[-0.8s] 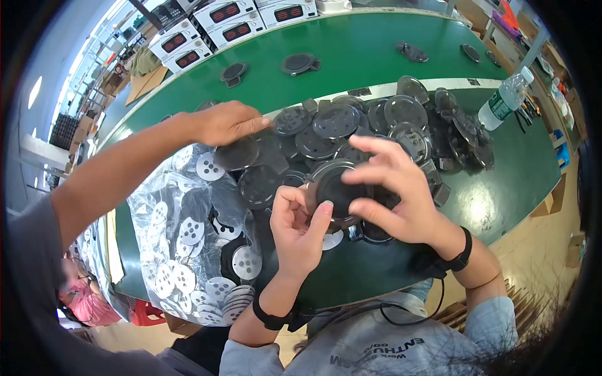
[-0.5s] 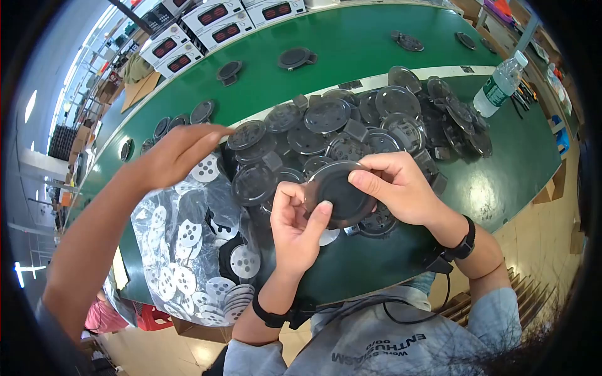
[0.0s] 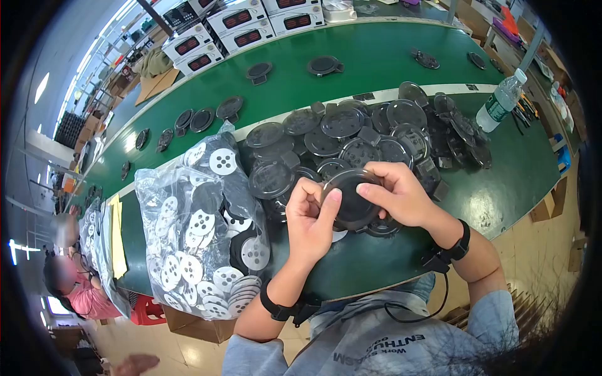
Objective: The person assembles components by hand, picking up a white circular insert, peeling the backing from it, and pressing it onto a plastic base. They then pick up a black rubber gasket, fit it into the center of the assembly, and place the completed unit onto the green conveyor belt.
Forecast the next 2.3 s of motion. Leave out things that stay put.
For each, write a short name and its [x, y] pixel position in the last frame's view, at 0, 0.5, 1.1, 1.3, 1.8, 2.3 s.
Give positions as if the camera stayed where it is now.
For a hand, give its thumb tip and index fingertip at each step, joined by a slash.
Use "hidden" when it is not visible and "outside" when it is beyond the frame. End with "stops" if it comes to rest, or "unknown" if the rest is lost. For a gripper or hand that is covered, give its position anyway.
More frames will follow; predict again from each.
round dark plastic base with black gasket: [352, 198] [353, 196] [357, 177] [347, 101] [335, 78] [327, 64]
left hand: [338, 191]/[322, 203] [344, 199]/[322, 202] [345, 197]/[331, 184] [324, 209]/[309, 186] [305, 295]/[300, 294] [307, 286]/[297, 284]
right hand: [359, 190]/[362, 194] [355, 206]/[352, 188] [359, 181]/[358, 168] [341, 98]/[346, 97] [289, 82]/[298, 70] [257, 99]/[266, 85]

